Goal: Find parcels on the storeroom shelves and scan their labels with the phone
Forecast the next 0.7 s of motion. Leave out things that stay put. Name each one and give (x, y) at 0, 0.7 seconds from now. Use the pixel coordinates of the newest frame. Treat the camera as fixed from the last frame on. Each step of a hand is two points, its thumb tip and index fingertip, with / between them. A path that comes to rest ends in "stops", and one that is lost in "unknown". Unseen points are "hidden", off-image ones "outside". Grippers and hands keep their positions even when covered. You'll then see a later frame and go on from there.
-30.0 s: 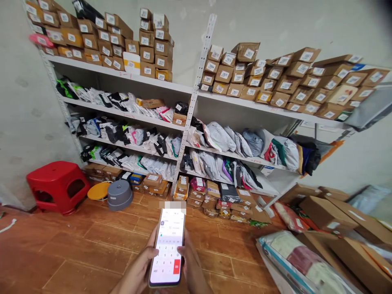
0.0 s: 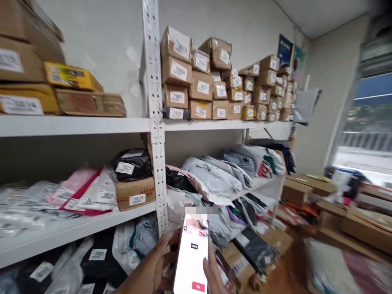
smartphone: (192, 255) outside
left hand: (162, 231)/(179, 232) (177, 293)/outside
right hand: (208, 254)/(202, 237) outside/(198, 283)

